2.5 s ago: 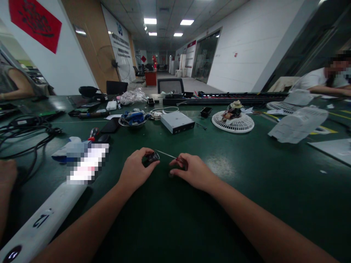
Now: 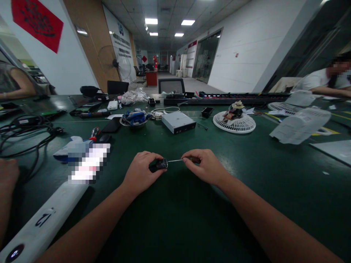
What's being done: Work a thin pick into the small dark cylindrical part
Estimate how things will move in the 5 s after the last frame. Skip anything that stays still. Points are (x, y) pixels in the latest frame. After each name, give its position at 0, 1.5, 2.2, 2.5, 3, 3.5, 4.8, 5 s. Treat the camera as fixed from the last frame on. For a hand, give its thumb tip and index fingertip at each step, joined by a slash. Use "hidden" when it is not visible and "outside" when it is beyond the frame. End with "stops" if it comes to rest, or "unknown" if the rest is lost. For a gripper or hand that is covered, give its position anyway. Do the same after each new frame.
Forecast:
small dark cylindrical body: (159, 165) (161, 169) (161, 169) (161, 169) (152, 154) (156, 160) (163, 171) (164, 174)
small round dark cap: (166, 164) (169, 169) (169, 168) (176, 185) (176, 185) (177, 169) (173, 171) (173, 175)
left hand: (163, 170)/(163, 160) (165, 174)/(167, 164) (165, 174)/(167, 165) (164, 174)/(167, 165) (156, 158)/(153, 150) (161, 164)/(159, 155) (170, 179)/(172, 167) (170, 182)/(173, 169)
right hand: (184, 160)/(180, 161) (185, 155)/(191, 166) (183, 156)/(185, 166) (183, 156)/(186, 165) (172, 173)/(181, 168) (178, 171)/(182, 165) (175, 170)/(189, 168) (174, 174)/(184, 170)

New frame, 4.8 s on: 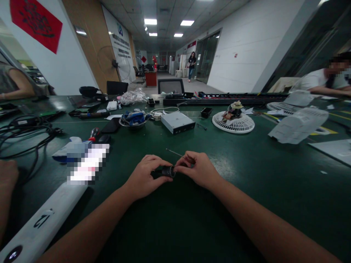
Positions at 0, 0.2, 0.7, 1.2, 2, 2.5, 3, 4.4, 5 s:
small dark cylindrical body: (163, 172) (163, 174) (157, 162) (159, 166) (160, 170) (160, 169) (162, 173) (157, 166) (158, 167)
thin metal pick with red handle: (183, 156) (179, 158) (185, 154) (184, 163) (180, 155) (186, 152) (180, 156) (185, 162) (184, 164)
small round dark cap: (173, 172) (173, 175) (163, 160) (166, 166) (172, 171) (178, 166) (172, 173) (164, 166) (181, 160)
left hand: (169, 179)/(171, 167) (169, 182)/(172, 169) (161, 166)/(159, 157) (164, 171)/(163, 162) (164, 175)/(166, 166) (164, 175)/(165, 166) (168, 179)/(171, 168) (163, 171)/(163, 162) (163, 172)/(164, 163)
right hand: (175, 170)/(188, 168) (173, 174)/(183, 170) (186, 155)/(183, 157) (184, 161)/(181, 164) (176, 168)/(180, 165) (177, 169)/(182, 164) (172, 171)/(178, 167) (185, 163)/(184, 165) (183, 164)/(184, 168)

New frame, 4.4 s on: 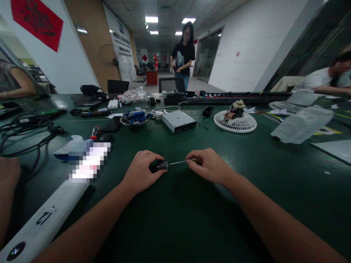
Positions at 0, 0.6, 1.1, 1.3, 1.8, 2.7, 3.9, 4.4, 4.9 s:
small dark cylindrical body: (159, 165) (160, 166) (158, 164) (158, 165) (163, 171) (155, 160) (159, 166) (156, 162) (163, 169)
thin metal pick with red handle: (186, 161) (186, 163) (183, 152) (185, 150) (180, 154) (184, 156) (185, 161) (187, 163) (185, 153)
small round dark cap: (166, 165) (183, 159) (179, 164) (177, 166) (173, 171) (162, 159) (180, 174) (178, 170) (176, 165)
left hand: (164, 170)/(164, 161) (164, 171)/(165, 162) (163, 169)/(163, 160) (163, 170)/(163, 161) (168, 178)/(171, 167) (161, 165)/(159, 156) (165, 171)/(164, 161) (161, 167)/(160, 158) (167, 175)/(168, 165)
right hand: (187, 162)/(185, 164) (185, 163)/(185, 167) (183, 161)/(184, 160) (181, 165)/(183, 160) (173, 171)/(178, 165) (187, 158)/(180, 156) (186, 161)/(182, 165) (188, 181)/(191, 173) (178, 168)/(180, 162)

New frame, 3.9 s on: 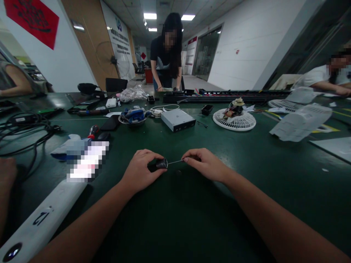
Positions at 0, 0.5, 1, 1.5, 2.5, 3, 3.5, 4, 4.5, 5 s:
small dark cylindrical body: (159, 164) (155, 160) (162, 168) (164, 171) (167, 174) (164, 166) (157, 159) (159, 161) (158, 162) (160, 165)
thin metal pick with red handle: (184, 160) (186, 162) (184, 151) (182, 153) (181, 153) (177, 153) (182, 154) (184, 156) (184, 157) (186, 162)
small round dark cap: (179, 172) (177, 168) (175, 164) (173, 171) (176, 175) (170, 166) (163, 158) (165, 161) (165, 162) (167, 165)
left hand: (164, 169)/(164, 160) (160, 165)/(159, 157) (166, 174)/(167, 164) (169, 178)/(173, 167) (173, 180)/(177, 169) (168, 171)/(168, 160) (162, 165)/(159, 155) (163, 167)/(162, 157) (163, 168)/(163, 158) (163, 169)/(165, 161)
right hand: (185, 160)/(181, 163) (187, 179)/(190, 172) (177, 166)/(179, 161) (172, 173)/(179, 164) (174, 175)/(180, 166) (179, 153)/(179, 164) (185, 155)/(179, 153) (184, 155)/(179, 158) (184, 154)/(183, 161) (185, 157)/(188, 171)

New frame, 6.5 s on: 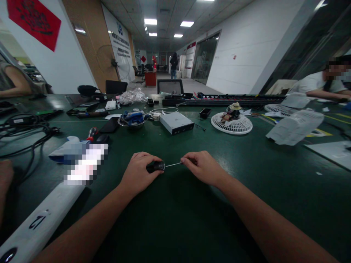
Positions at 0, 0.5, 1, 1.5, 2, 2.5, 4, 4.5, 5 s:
small dark cylindrical body: (156, 167) (155, 166) (155, 164) (154, 164) (160, 171) (161, 171) (159, 159) (169, 168) (186, 182)
thin metal pick with red handle: (182, 162) (182, 159) (182, 161) (185, 155) (176, 158) (172, 162) (184, 153) (177, 161) (186, 151)
small round dark cap: (163, 166) (162, 165) (162, 164) (165, 167) (170, 171) (170, 171) (178, 172) (174, 172) (174, 167)
left hand: (160, 171)/(161, 162) (160, 170)/(162, 161) (159, 169)/(160, 160) (159, 168)/(159, 159) (166, 177)/(168, 166) (167, 177)/(170, 166) (161, 165)/(166, 152) unknown
right hand: (181, 159)/(180, 164) (182, 158)/(181, 161) (182, 156)/(187, 167) (182, 170)/(187, 166) (171, 169)/(179, 168) (169, 171)/(177, 172) (183, 155)/(186, 162) (176, 175)/(179, 172) (176, 164)/(189, 163)

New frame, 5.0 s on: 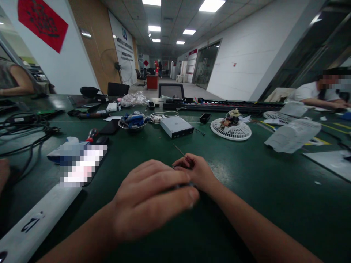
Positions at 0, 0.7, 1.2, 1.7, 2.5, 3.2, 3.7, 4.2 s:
small dark cylindrical body: (184, 187) (148, 141) (160, 160) (158, 172) (160, 180) (150, 165) (151, 168) (152, 170)
thin metal pick with red handle: (185, 156) (187, 152) (188, 153) (182, 156) (177, 161) (176, 162) stops
small round dark cap: (172, 171) (172, 164) (175, 165) (166, 170) (167, 179) (155, 163) (157, 167) (158, 169)
left hand: (176, 197)/(192, 191) (151, 141)/(148, 138) (163, 164)/(166, 154) (165, 176)/(167, 168) (166, 185)/(173, 173) (156, 170)/(156, 160) (157, 173)/(159, 163) (157, 174)/(161, 165)
right hand: (175, 168)/(188, 167) (173, 164)/(187, 164) (174, 165)/(187, 164) (168, 170)/(182, 168) (168, 176)/(178, 173) (177, 164)/(171, 161) (176, 165)/(172, 165) (176, 165)/(174, 168)

